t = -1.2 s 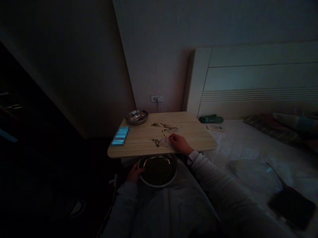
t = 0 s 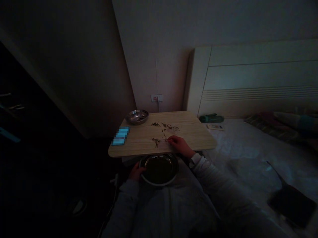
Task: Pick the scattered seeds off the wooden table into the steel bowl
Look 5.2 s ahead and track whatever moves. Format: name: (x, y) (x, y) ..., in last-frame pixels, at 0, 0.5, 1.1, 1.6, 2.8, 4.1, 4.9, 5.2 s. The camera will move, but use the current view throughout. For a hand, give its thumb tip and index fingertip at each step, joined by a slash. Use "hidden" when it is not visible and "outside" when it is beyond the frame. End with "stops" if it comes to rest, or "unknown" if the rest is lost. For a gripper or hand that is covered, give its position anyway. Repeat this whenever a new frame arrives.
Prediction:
clear plastic scraper: (164, 143) (163, 143) (163, 142) (163, 143) (159, 149) (165, 138) (171, 143) (170, 145)
right hand: (169, 141)/(167, 142) (168, 140)/(166, 140) (167, 140)/(166, 141) (167, 140)/(166, 141) (163, 145)/(161, 145) (169, 136)/(167, 136) (174, 139)/(173, 140) (175, 141)/(173, 142)

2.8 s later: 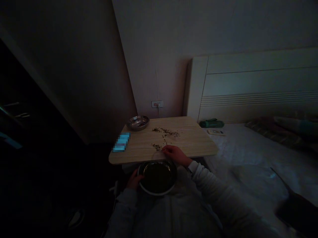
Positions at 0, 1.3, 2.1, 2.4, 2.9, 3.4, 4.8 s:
clear plastic scraper: (160, 155) (166, 145) (172, 149) (171, 151) (169, 148) stops
right hand: (164, 152)/(162, 152) (170, 142)/(168, 142) (175, 146)/(173, 146) (176, 148)/(174, 149) (173, 145)/(171, 146) stops

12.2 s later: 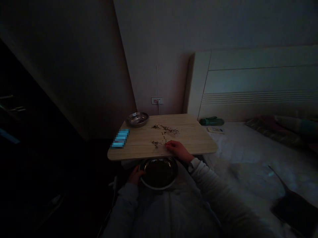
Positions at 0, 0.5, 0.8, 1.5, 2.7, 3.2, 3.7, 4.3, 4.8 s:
clear plastic scraper: (162, 148) (168, 142) (169, 141) (164, 145) (162, 146) stops
right hand: (166, 147)/(165, 147) (172, 140)/(172, 140) (174, 139)/(173, 140) (169, 142)/(168, 143) (166, 144)/(165, 144) stops

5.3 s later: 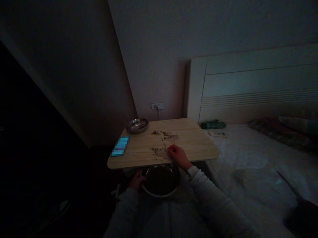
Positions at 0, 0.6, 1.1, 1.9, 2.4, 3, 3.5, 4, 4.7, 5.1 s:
steel bowl of green seeds: (160, 180) (157, 181) (157, 182) (158, 180) (159, 180) (158, 181) (157, 183) (155, 185) (152, 187) (152, 186)
clear plastic scraper: (163, 153) (162, 153) (162, 153) (156, 156) (163, 151) (161, 153) (160, 154) (162, 154) (166, 154) (166, 154)
left hand: (146, 178)/(145, 172) (142, 179)/(142, 171) (142, 180)/(142, 173) (143, 178)/(142, 171) (144, 178)/(143, 172) (143, 179)/(143, 173) (141, 180)/(141, 173) (139, 179)/(139, 176) (135, 189)/(137, 176) (136, 185)/(136, 177)
right hand: (169, 150)/(167, 152) (167, 151)/(166, 152) (167, 150)/(167, 152) (161, 152)/(160, 153) (168, 148)/(167, 149) (166, 150)/(166, 151) (166, 151)/(165, 152) (167, 151)/(166, 152) (171, 150)/(171, 150) (171, 150)/(171, 151)

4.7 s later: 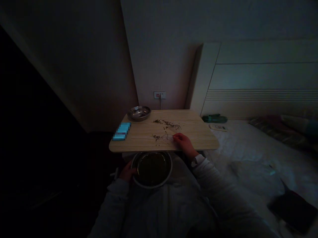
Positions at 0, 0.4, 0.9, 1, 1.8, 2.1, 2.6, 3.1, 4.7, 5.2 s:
steel bowl of green seeds: (152, 170) (152, 169) (156, 170) (157, 170) (163, 168) (165, 168) (165, 169) (162, 169) stops
right hand: (173, 137)/(173, 138) (173, 138)/(172, 139) (173, 139)/(172, 139) (173, 139)/(172, 140) (170, 141)/(169, 142) (169, 142)/(168, 143) (169, 140)/(169, 141) (167, 140)/(167, 141) (168, 141)/(167, 142) (176, 137)/(176, 138)

